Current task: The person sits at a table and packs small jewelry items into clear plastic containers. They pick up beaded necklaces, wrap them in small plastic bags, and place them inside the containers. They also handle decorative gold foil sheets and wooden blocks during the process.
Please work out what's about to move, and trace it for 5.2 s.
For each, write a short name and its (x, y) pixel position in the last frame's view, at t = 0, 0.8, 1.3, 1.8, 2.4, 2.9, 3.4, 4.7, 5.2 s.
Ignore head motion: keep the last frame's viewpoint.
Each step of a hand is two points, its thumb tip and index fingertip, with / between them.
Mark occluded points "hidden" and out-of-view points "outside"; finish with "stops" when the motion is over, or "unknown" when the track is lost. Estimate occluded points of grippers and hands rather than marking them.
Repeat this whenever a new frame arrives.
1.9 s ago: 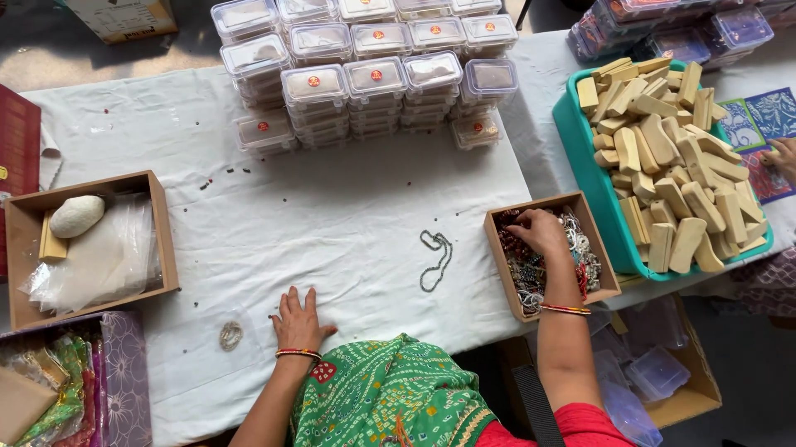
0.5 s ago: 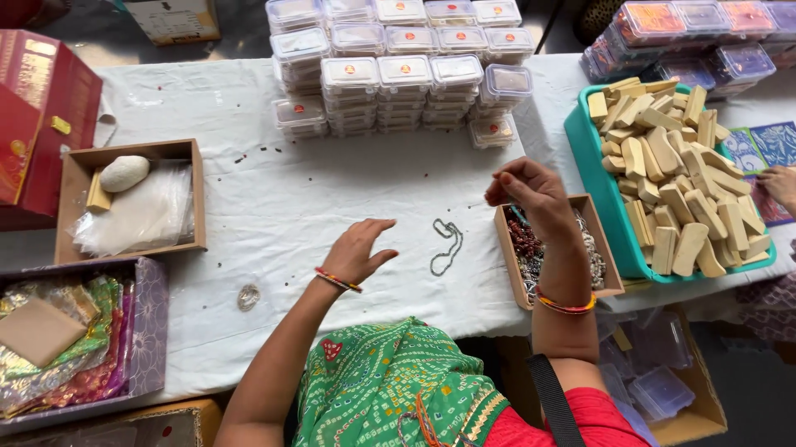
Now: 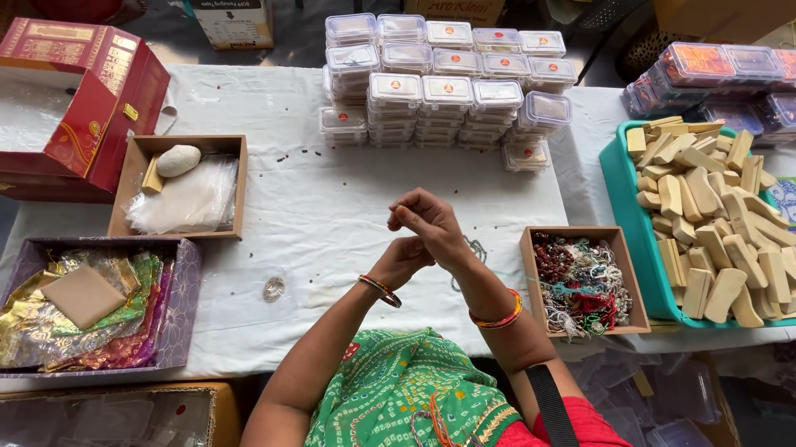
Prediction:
turquoise bead necklace: hidden (396, 270) (386, 275) (383, 265) (381, 241) (389, 227) (403, 225) (376, 240) (382, 229)
left hand: (434, 256)/(439, 245) (353, 268)/(344, 262) (383, 244)/(388, 247) (374, 246)/(382, 249) (392, 249)/(392, 247) (368, 232)/(371, 241) (354, 230)/(356, 230) (335, 231)/(340, 229) (333, 226)/(336, 225)
right hand: (406, 211)/(397, 208) (429, 248)/(420, 242) (398, 242)/(398, 229) (389, 259)/(385, 252) (393, 224)/(386, 215) (435, 195)/(431, 185) (467, 183)/(466, 177) (400, 230)/(397, 230) (425, 206)/(422, 206)

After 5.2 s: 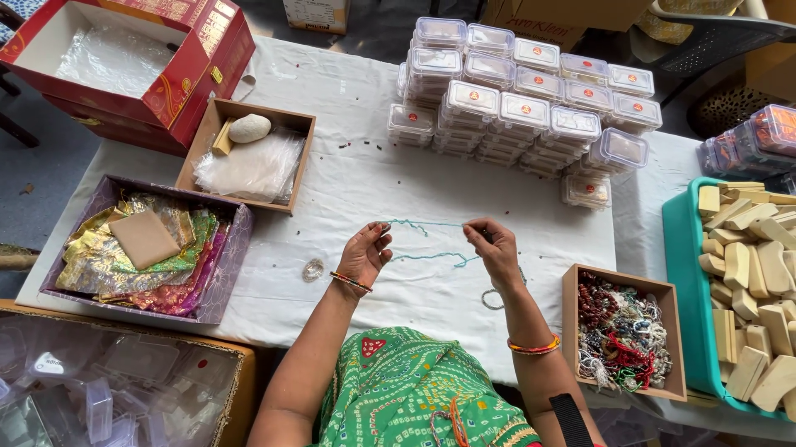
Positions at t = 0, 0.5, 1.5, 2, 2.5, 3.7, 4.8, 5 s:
turquoise bead necklace: (425, 238) (422, 245) (487, 231) (470, 244) (426, 230) (414, 240) (430, 247) (412, 221)
left hand: (379, 226)/(382, 226) (375, 234)/(375, 228) (382, 232)/(377, 245) (415, 235)/(405, 243) (404, 229)/(406, 248) (416, 231)/(413, 227) (420, 237)/(431, 249) (405, 223)/(416, 212)
right hand: (473, 225)/(470, 225) (463, 231)/(463, 230) (621, 202)/(624, 198) (418, 246)/(411, 235) (443, 225)/(439, 221) (410, 257)/(404, 262) (440, 235)/(432, 246) (424, 246)/(413, 257)

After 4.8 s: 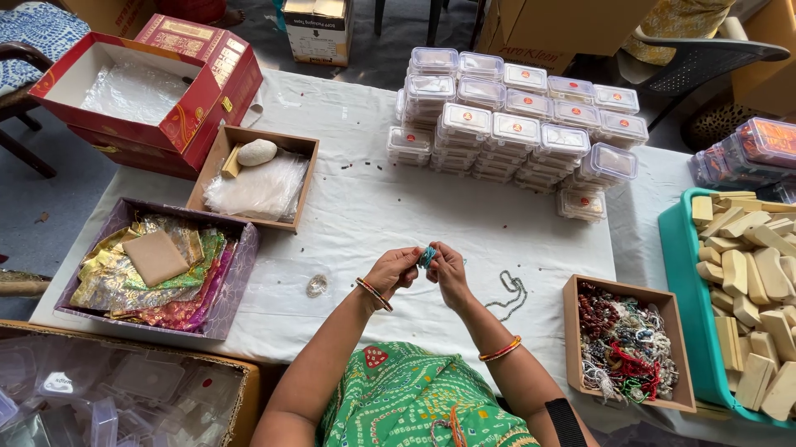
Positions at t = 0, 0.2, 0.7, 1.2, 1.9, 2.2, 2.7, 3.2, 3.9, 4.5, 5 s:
turquoise bead necklace: (427, 257) (409, 233) (422, 256) (410, 261) (413, 263) (408, 260) (410, 259) (409, 260) (398, 262) (411, 257) (410, 257)
left hand: (417, 248)/(428, 259) (402, 234)/(413, 223) (417, 250)/(426, 259) (413, 271)/(414, 266) (414, 266)/(414, 263) (409, 261)/(413, 266) (409, 262)/(416, 266) (411, 262)/(415, 260) (401, 258)/(401, 258) (301, 194)/(289, 176) (263, 187)/(245, 167)
right hand: (436, 246)/(429, 257) (421, 256)/(411, 268) (431, 246)/(426, 251) (421, 261)/(420, 254) (420, 270)/(418, 262) (413, 270)/(413, 264) (417, 268)/(415, 263) (418, 265)/(414, 261) (406, 255)/(395, 242) (416, 249)/(410, 242) (415, 250)/(406, 242)

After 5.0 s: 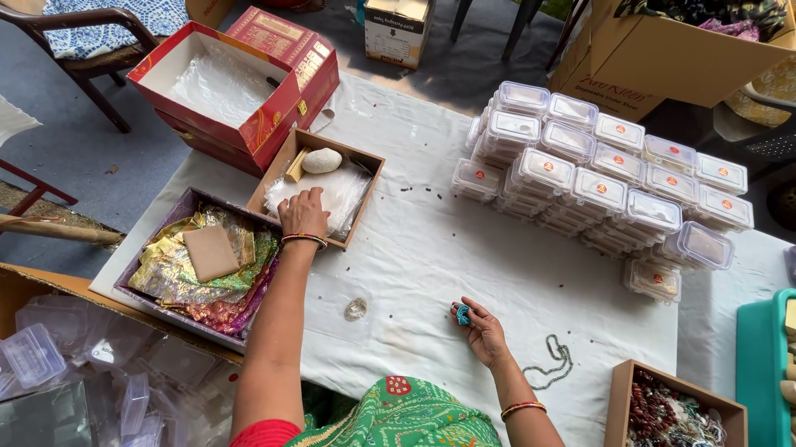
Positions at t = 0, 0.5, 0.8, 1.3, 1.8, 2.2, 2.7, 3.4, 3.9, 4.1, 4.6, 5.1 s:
turquoise bead necklace: (463, 314) (463, 313) (464, 314) (465, 315) (464, 317) (465, 318) (477, 319) (475, 336) (464, 340) (459, 343) (463, 342) (465, 348)
small clear plastic bag: hidden hidden hidden hidden hidden hidden (428, 310) (458, 324) (450, 328) (448, 328) (456, 324) (453, 333)
left hand: (331, 213)/(318, 191) (346, 200)/(349, 198) (340, 201)/(339, 198) (343, 193)/(339, 192) (344, 203)/(342, 202) (347, 200)/(343, 200) (422, 278)/(422, 286) (446, 329)/(452, 325) (447, 320)/(446, 319) (443, 316)/(447, 319) (453, 324)/(452, 318) (447, 319)/(452, 315)
right hand: (470, 308)/(462, 296) (469, 307)/(461, 295) (471, 307)/(463, 295) (472, 309)/(464, 297) (472, 311)/(464, 299) (473, 312)/(465, 299) (485, 313)/(476, 301) (484, 330)/(475, 318) (473, 332)/(463, 321) (463, 338)/(455, 320) (468, 339)/(461, 326) (470, 345)/(465, 337)

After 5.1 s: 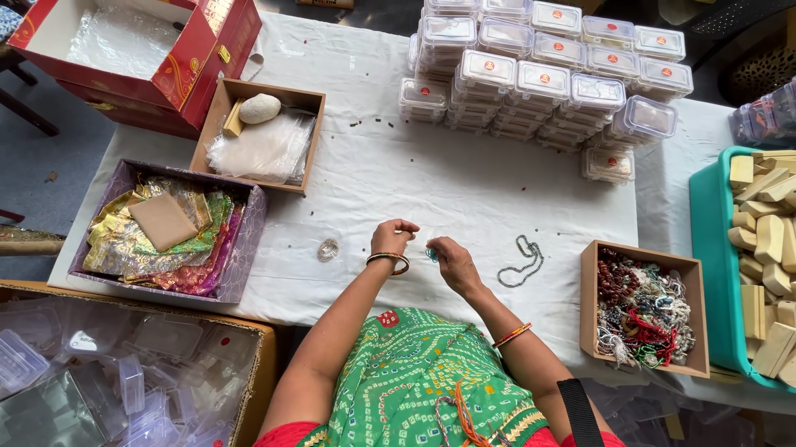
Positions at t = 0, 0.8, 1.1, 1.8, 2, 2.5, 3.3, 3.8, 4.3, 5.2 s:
turquoise bead necklace: (432, 253) (434, 236) (429, 234) (415, 228) (423, 230) (414, 232) (431, 218) (433, 234) (440, 241) (435, 213)
small clear plastic bag: (419, 245) (431, 236) (430, 227) (426, 225) (425, 224) (437, 213) (451, 212) (447, 223) (454, 228) (435, 215)
left hand: (412, 234)/(416, 230) (426, 237)/(431, 226) (419, 229)/(431, 219) (411, 221)/(415, 218) (407, 223)/(415, 216) (414, 217)/(416, 210) (415, 231)/(419, 210) (450, 241)/(449, 230) (442, 251)/(443, 237) (425, 210)/(429, 201)
right hand: (436, 250)/(429, 243) (455, 214)/(444, 225) (435, 239)/(436, 226) (445, 235)/(449, 230) (442, 228)/(442, 222) (463, 210)/(472, 190) (478, 209)/(479, 194) (460, 206)/(461, 200) (473, 207)/(467, 200) (451, 226)/(441, 213)

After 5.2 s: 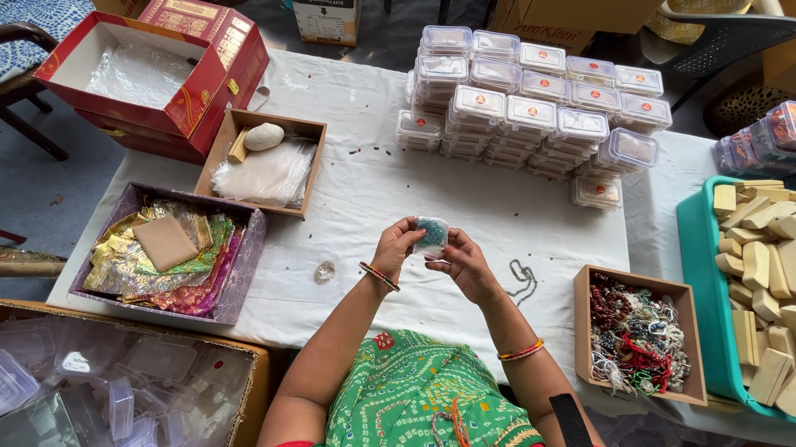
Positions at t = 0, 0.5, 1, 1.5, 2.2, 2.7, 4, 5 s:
turquoise bead necklace: (432, 233) (431, 242) (430, 251) (429, 238) (421, 243) (428, 263) (428, 268) (432, 275)
small clear plastic bag: (432, 236) (429, 239) (431, 247) (429, 236) (423, 238) (428, 261) (429, 267) (434, 273)
green and gold foil pouch: hidden hidden hidden hidden hidden hidden (169, 264) (414, 264)
left hand: (422, 230)/(426, 222) (419, 237)/(426, 232) (426, 246)/(427, 240) (425, 235)/(424, 226) (412, 238)/(417, 212) (176, 262)/(158, 253) (112, 252)/(114, 258) (399, 229)/(387, 234)
right hand: (446, 247)/(437, 233) (445, 255)/(439, 235) (449, 238)/(445, 232) (432, 244)/(436, 233) (427, 235)/(420, 234) (433, 254)/(428, 254) (436, 260)/(430, 260) (440, 271)/(433, 267)

